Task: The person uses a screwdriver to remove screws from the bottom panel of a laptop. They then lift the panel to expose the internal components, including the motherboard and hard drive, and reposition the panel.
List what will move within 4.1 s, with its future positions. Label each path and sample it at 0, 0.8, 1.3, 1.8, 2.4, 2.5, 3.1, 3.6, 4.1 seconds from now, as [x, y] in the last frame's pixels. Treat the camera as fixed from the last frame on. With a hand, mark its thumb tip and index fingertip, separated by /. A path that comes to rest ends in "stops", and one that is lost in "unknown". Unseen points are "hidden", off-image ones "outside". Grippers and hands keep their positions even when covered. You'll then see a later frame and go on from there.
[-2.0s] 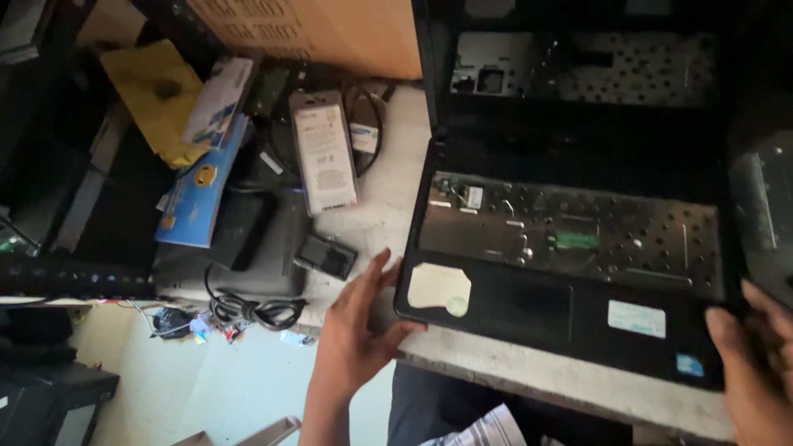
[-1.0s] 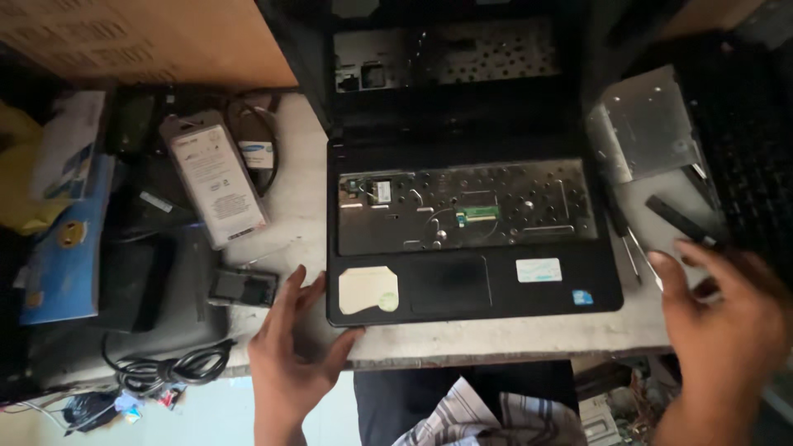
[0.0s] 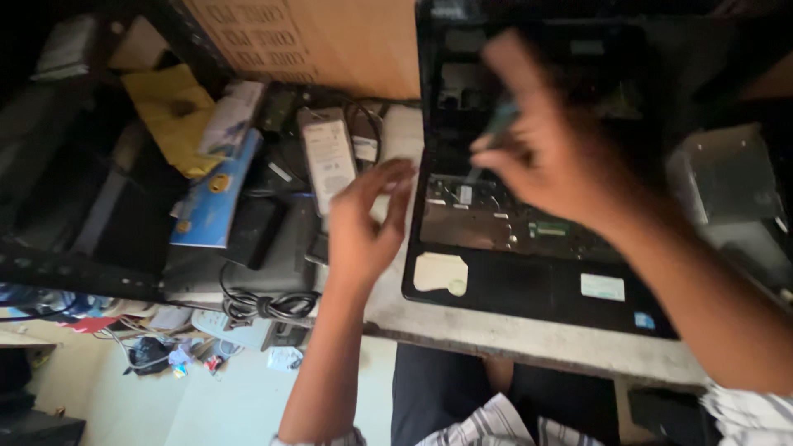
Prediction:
black Inspiron laptop: [545, 186] [547, 155] [546, 157] [550, 156] [550, 158] [551, 153] [552, 154] stops
dark-handled screwdriver: [488, 142] [422, 141] hidden hidden hidden hidden hidden hidden hidden
left hand: [404, 183]/[405, 163] [421, 167]/[417, 151] [417, 168]/[424, 153] [421, 169]/[415, 148] [418, 172]/[419, 157] [418, 172]/[417, 150] [419, 173]/[426, 151] [426, 173]/[423, 140] [391, 169]/[407, 145]
right hand: [491, 158]/[517, 53] [421, 155]/[409, 107] [412, 143]/[399, 120] [401, 149]/[405, 137] [418, 156]/[412, 136] [414, 150]/[406, 135] [405, 156]/[402, 130] [420, 154]/[416, 133] [421, 148]/[418, 134]

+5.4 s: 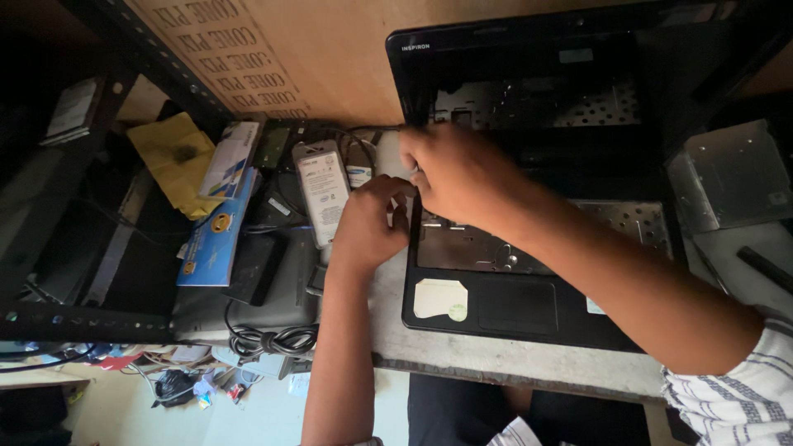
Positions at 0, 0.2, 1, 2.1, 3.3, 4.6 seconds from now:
black Inspiron laptop: [553, 181] [551, 180] [565, 184] [544, 222] [552, 231] [553, 222]
dark-handled screwdriver: [415, 170] [415, 174] [424, 170] [668, 214] [728, 300] [726, 297]
left hand: [397, 212]/[412, 191] [396, 213]/[412, 190] [413, 214]/[420, 208] [423, 241]/[436, 235] [472, 348]/[403, 283] [466, 359]/[403, 279]
right hand: [416, 176]/[416, 163] [417, 178]/[416, 167] [412, 174]/[415, 159] [677, 229]/[692, 222] [739, 340]/[745, 330] [684, 337]/[710, 324]

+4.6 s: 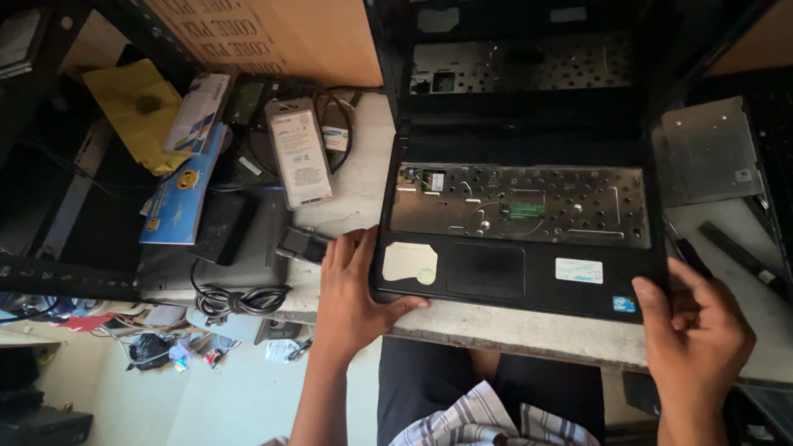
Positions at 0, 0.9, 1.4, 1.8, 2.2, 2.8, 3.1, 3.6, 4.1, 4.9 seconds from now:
right hand: [639, 285]/[665, 273] [637, 282]/[659, 270] [636, 286]/[659, 270] [638, 286]/[664, 269] [639, 287]/[663, 267] [637, 292]/[664, 269] [638, 289]/[662, 269] [672, 281]/[677, 270] [644, 290]/[662, 271] [644, 289]/[662, 272]

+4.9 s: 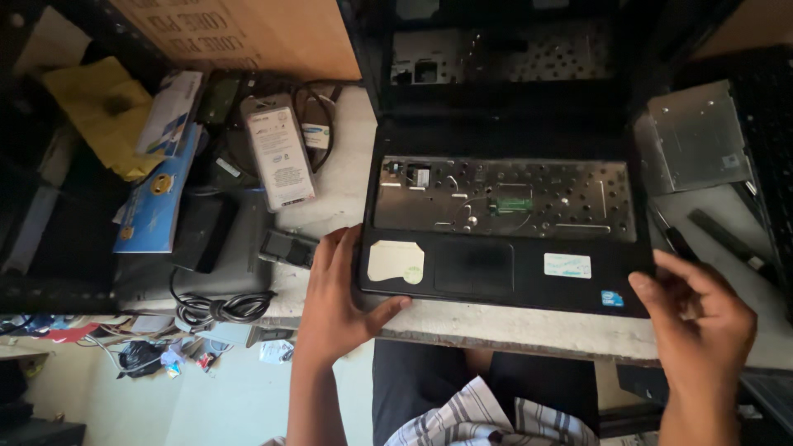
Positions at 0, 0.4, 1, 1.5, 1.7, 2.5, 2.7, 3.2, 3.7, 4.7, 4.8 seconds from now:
black Inspiron laptop: [504, 165] [502, 165] [503, 167] [539, 189] [526, 185] [488, 168] [484, 162] [483, 156] stops
left hand: [410, 301]/[356, 225] [406, 300]/[358, 219] [407, 302]/[359, 221] [460, 302]/[421, 213] [487, 306]/[450, 219] [398, 306]/[348, 224] [396, 305]/[347, 223] [399, 304]/[348, 223] stops
right hand: [636, 279]/[654, 260] [630, 280]/[650, 259] [636, 283]/[657, 268] [574, 240]/[593, 229] [543, 223]/[562, 211] [539, 231]/[545, 217] [504, 209]/[505, 201] [491, 204]/[494, 199] [494, 218]/[494, 201] [488, 212]/[492, 208] [492, 215]/[494, 211]

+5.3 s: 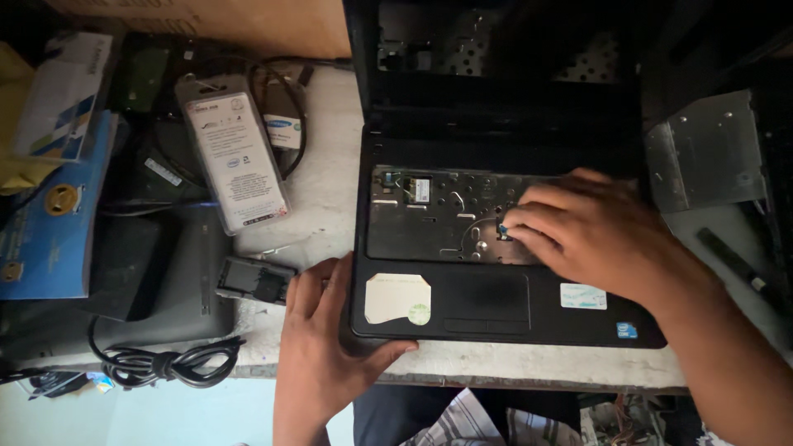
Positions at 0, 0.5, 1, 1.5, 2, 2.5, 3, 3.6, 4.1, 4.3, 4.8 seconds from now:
black Inspiron laptop: [503, 176] [501, 177] [501, 178] [502, 179] [504, 182] [511, 187] [517, 195] [511, 188] stops
right hand: [516, 239]/[513, 226] [507, 237]/[502, 231] [512, 240]/[507, 231] [512, 249]/[506, 233] [514, 239]/[521, 236] [509, 247]/[512, 235] [513, 242]/[524, 240] [615, 192]/[655, 195] [613, 186]/[659, 205] [622, 183]/[652, 204] [627, 191]/[648, 200]

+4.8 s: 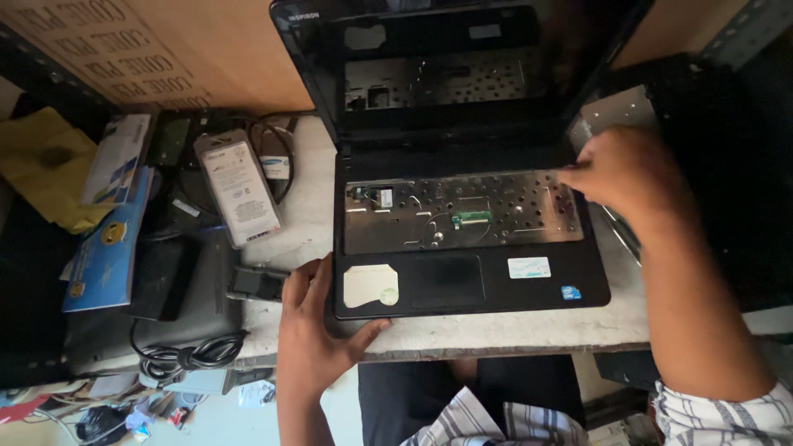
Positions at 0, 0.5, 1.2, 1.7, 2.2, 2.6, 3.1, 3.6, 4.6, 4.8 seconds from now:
right hand: [563, 177]/[585, 182] [555, 182]/[586, 163] [550, 320]/[585, 238] [562, 317]/[595, 246] [567, 316]/[605, 251] [568, 316]/[616, 254] [571, 310]/[630, 264] [579, 309]/[631, 269] [593, 306]/[642, 268] [592, 304]/[641, 266]

